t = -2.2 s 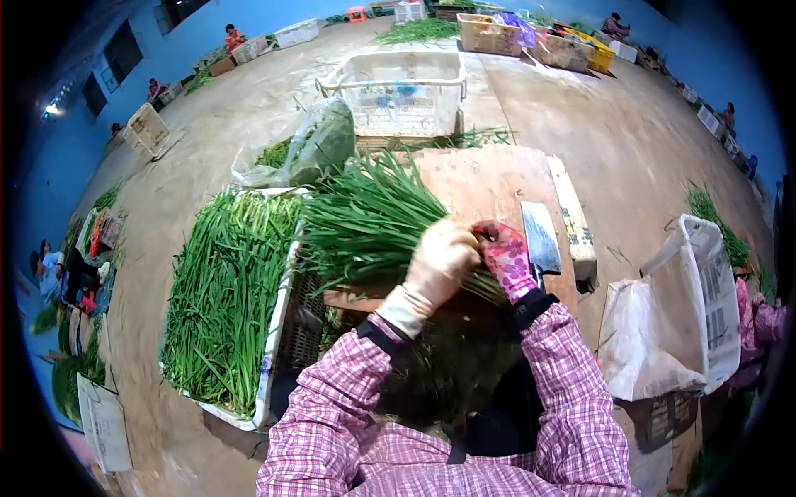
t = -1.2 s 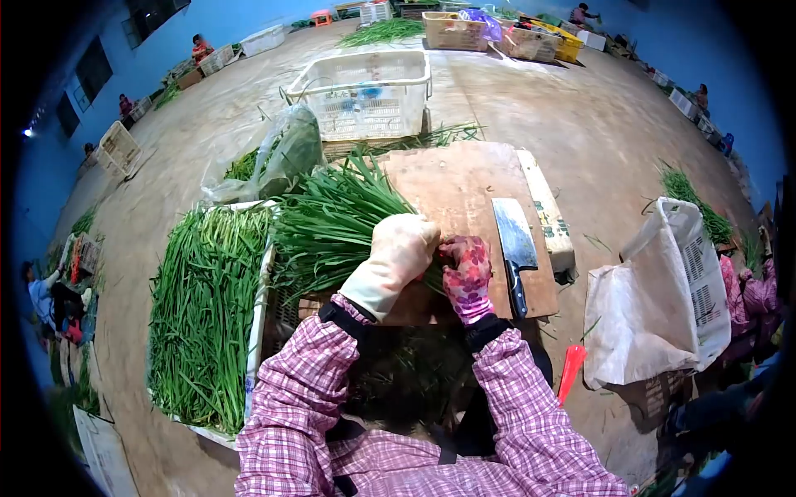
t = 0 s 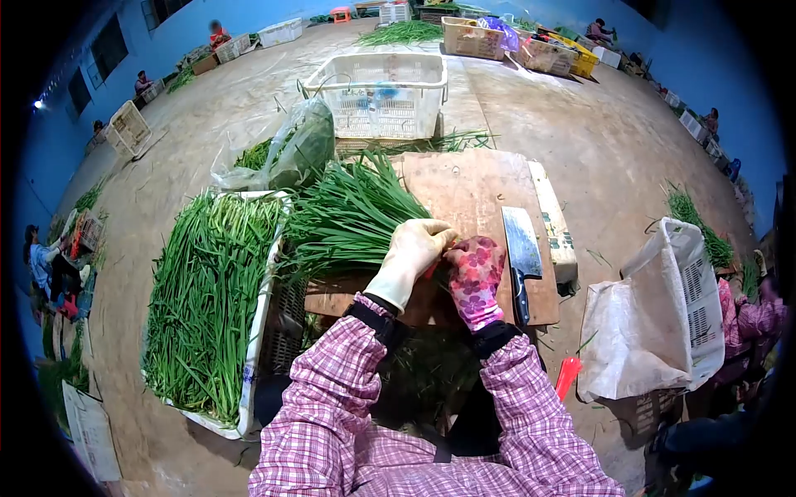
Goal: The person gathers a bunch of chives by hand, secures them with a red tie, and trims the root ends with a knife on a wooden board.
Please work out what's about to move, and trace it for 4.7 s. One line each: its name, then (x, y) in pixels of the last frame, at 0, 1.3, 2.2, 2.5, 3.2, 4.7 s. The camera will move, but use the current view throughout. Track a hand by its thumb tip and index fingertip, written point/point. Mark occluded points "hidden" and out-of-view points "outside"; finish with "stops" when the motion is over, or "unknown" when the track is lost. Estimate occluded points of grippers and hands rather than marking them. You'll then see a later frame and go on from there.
bunch of green chives: (366, 226) (372, 230) (372, 229) (373, 227) (370, 234) (396, 221)
red tie: (430, 270) (444, 245) hidden hidden (444, 249) (459, 240)
left hand: (450, 235)/(448, 232) (441, 256)/(444, 224) (446, 254)/(449, 248) (447, 249)/(441, 251) (441, 258)/(434, 258) (460, 249)/(463, 218)
right hand: (453, 264)/(447, 255) (447, 243)/(447, 238) (453, 237)/(451, 237) (450, 239)/(450, 239) (444, 244)/(451, 244) (470, 239)/(469, 227)

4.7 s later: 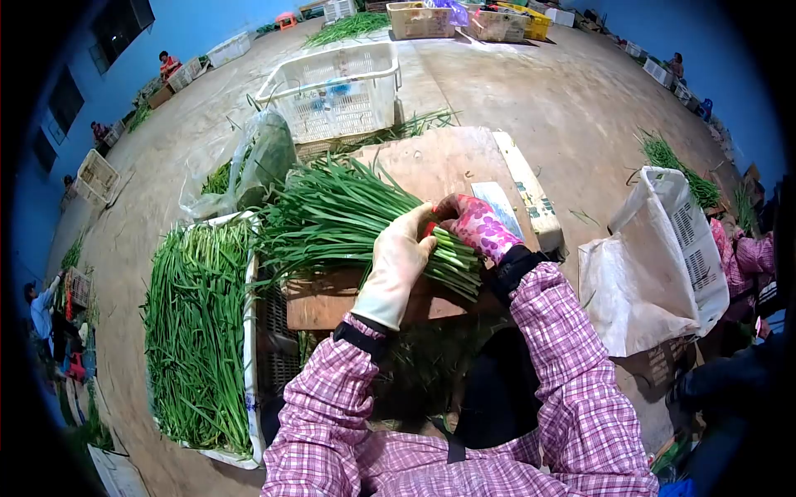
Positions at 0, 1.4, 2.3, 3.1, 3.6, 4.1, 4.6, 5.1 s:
bunch of green chives: (361, 221) (342, 220) (363, 241) (361, 233) stops
red tie: (430, 229) (426, 233) (450, 205) (442, 195) (442, 195) (443, 196) (436, 199) (440, 204)
left hand: (432, 239)/(429, 206) (416, 219)/(416, 219) (382, 330)/(380, 322) (396, 302)/(390, 304) (393, 298)/(392, 289) (401, 292)/(398, 284) (408, 295)/(407, 290) (414, 294)/(413, 286)
right hand: (442, 225)/(438, 213) (422, 251)/(430, 252) (437, 317)/(442, 315) (421, 289)/(430, 285) (431, 298)/(430, 292) (437, 200)/(444, 195) (424, 212)/(435, 211) (429, 212)/(437, 207)

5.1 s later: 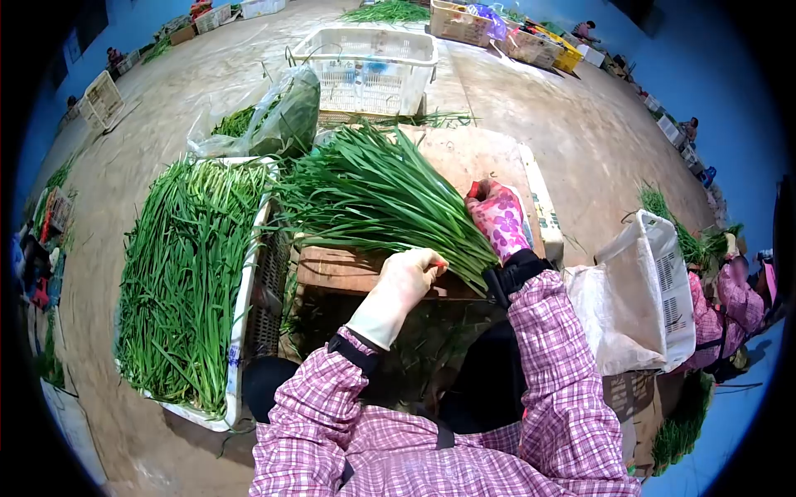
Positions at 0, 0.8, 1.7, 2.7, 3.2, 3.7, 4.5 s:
bunch of green chives: (386, 205) (377, 200) (387, 195) (399, 209) (399, 202) (399, 210) (405, 209)
red tie: (474, 191) (447, 252) (471, 214) (416, 273) (425, 276) (427, 264) (408, 287)
left hand: (439, 267)/(440, 259) (443, 250)/(443, 246) (465, 223)/(458, 226) (398, 258)/(401, 268) (429, 303)/(397, 259) (428, 291)/(399, 252) (422, 294)/(419, 292)
right hand: (468, 195)/(473, 193) (467, 217)/(465, 212) (479, 230)/(480, 225) (469, 221)/(478, 203) (462, 253)/(477, 216) (482, 200)/(485, 213) (474, 204)/(480, 177)

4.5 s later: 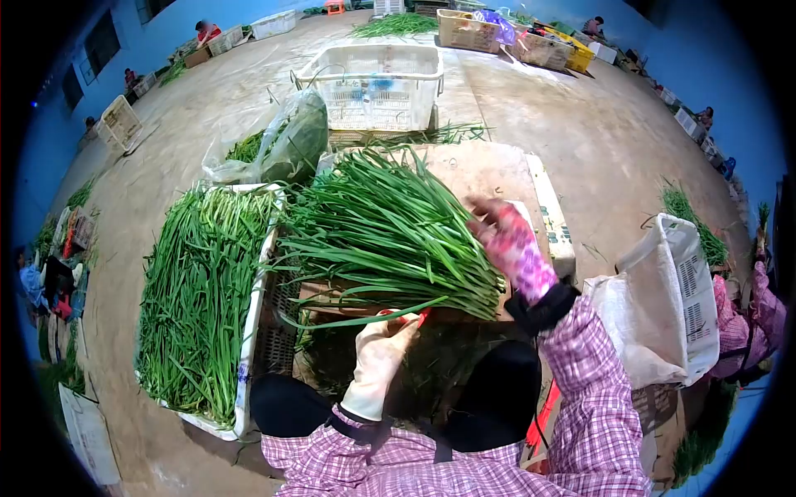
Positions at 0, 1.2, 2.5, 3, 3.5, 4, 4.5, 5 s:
bunch of green chives: (392, 239) (398, 227) (391, 238) (399, 220) (367, 217) (361, 231) (372, 231) (374, 225)
red tie: (400, 314) (453, 263) (434, 336) (452, 244) (458, 253) (446, 229) (442, 240) (451, 246)
left hand: (414, 322)/(413, 319) (455, 290)/(455, 242) (435, 323)/(439, 317) (455, 247)/(448, 245) (450, 256)/(451, 251) (444, 233)/(442, 230) (442, 231)/(440, 230) (451, 233)/(445, 226)
right hand: (463, 230)/(470, 201) (473, 234)/(471, 229) (477, 220)/(479, 222) (465, 200)/(465, 198) (462, 231)/(460, 223) (460, 225)/(460, 225) (450, 243)/(455, 241) (455, 253)/(459, 246)

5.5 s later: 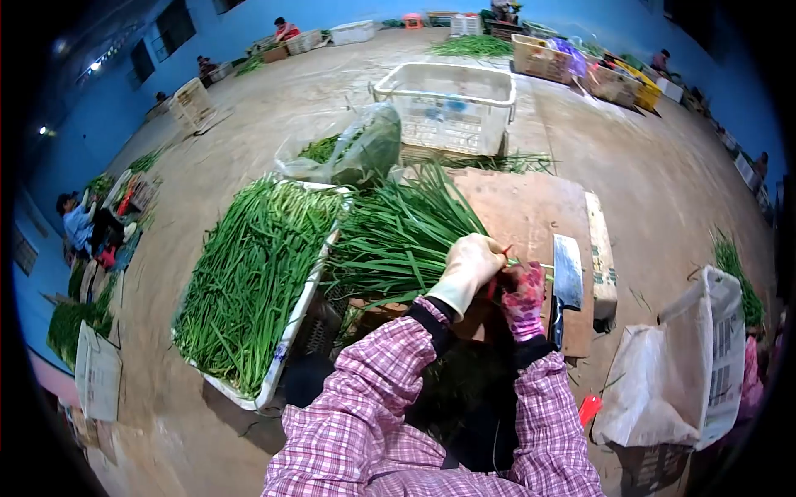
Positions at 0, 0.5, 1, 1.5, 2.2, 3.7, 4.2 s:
bunch of green chives: (417, 239) (419, 236) (424, 243) (429, 243) stops
red tie: (498, 268) (496, 275) (493, 285) (502, 262) (494, 281) (494, 282) (492, 289)
left hand: (504, 259)/(500, 254) (503, 264)/(502, 258) (495, 270)/(506, 254) (501, 267)/(506, 227) (510, 259)/(508, 253) (502, 251)/(497, 249) (499, 276)/(511, 270)
right hand: (503, 284)/(502, 273) (502, 275)/(506, 272) (501, 261)/(507, 266) (506, 254)/(510, 253) (509, 253)/(510, 253) (514, 280)/(516, 279) (503, 271)/(504, 272)

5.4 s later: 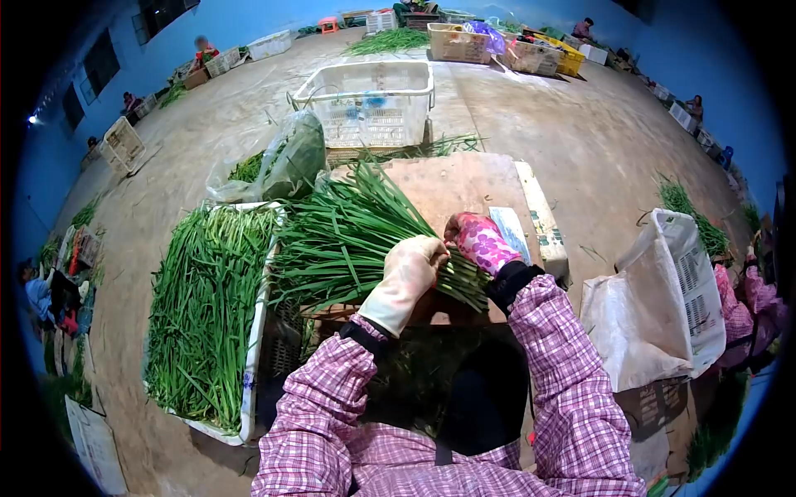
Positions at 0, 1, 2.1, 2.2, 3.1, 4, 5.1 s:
cleaver with black handle: (511, 236) (511, 236) (511, 236) (511, 236) (510, 248) (504, 235) (484, 239)
left hand: (444, 256)/(441, 250) (448, 257)/(454, 251) (419, 229)/(421, 218) (395, 226)/(399, 215) (409, 291)/(420, 232) (410, 272)/(416, 247) (434, 274)/(429, 241)
right hand: (449, 238)/(448, 233) (456, 240)/(453, 237) (458, 252)/(458, 246) (467, 255)/(467, 249) (499, 303)/(518, 276) (465, 266)/(470, 262) (494, 286)/(507, 258)

